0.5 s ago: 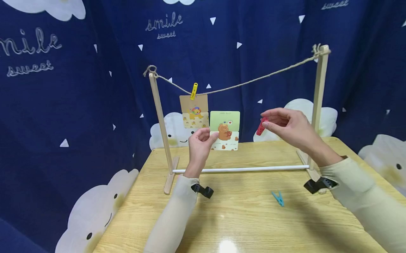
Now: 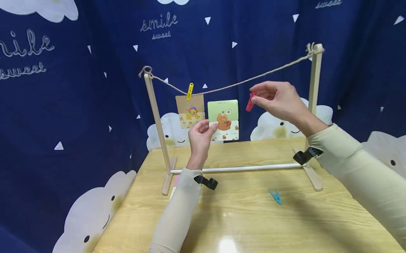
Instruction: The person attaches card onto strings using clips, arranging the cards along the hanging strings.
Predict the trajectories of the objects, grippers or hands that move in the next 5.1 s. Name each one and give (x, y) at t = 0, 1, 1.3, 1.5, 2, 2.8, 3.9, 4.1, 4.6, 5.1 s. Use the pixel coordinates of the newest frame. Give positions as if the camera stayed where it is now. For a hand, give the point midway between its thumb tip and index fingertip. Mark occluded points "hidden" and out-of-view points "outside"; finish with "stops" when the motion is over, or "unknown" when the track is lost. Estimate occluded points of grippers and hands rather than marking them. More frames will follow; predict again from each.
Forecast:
red clothespin: (251, 102) (229, 77) (227, 77) (226, 78) (224, 81) (224, 86) (222, 89) stops
right hand: (252, 95) (230, 71) (228, 72) (228, 72) (226, 74) (226, 80) (223, 82) stops

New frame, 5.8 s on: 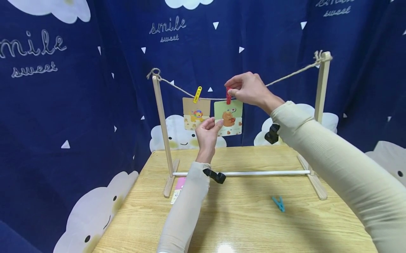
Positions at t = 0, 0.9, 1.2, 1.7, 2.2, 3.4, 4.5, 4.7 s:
pink cartoon card: (178, 189) (178, 189) (178, 189) (178, 189) (178, 189) (178, 189) (178, 189) (190, 198)
left hand: (222, 119) (214, 119) (211, 118) (205, 126) (200, 141) (191, 176) (191, 188) (192, 191)
right hand: (229, 89) (229, 88) (230, 87) (241, 92) (260, 125) (279, 181) (280, 198) (280, 199)

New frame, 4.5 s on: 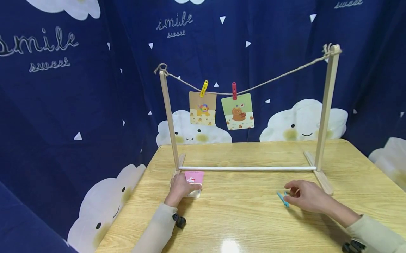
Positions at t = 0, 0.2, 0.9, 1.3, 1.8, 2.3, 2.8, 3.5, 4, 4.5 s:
pink cartoon card: (194, 183) (194, 183) (195, 185) (197, 188) (198, 188) (199, 188) (198, 188) (200, 187) (201, 189) (196, 183)

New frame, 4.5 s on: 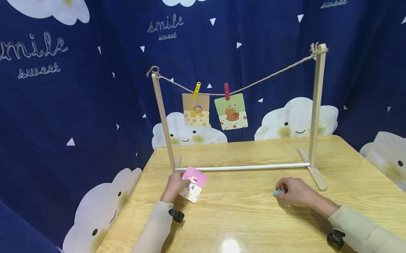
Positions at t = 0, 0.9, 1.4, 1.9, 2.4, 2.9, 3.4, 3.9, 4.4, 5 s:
pink cartoon card: (193, 184) (204, 173) (217, 164) (232, 153) (248, 141) (259, 131) (264, 121) (268, 114) (269, 113) (267, 110)
blue clothespin: (279, 193) (286, 181) (285, 166) (285, 147) (287, 124) (283, 107) (278, 86) (270, 66) (265, 69) (267, 77)
left hand: (190, 178) (199, 166) (211, 158) (225, 148) (241, 137) (252, 129) (256, 121) (260, 115) (261, 113) (259, 111)
right hand: (277, 193) (284, 176) (284, 161) (285, 143) (287, 120) (284, 103) (280, 81) (273, 61) (268, 62) (269, 70)

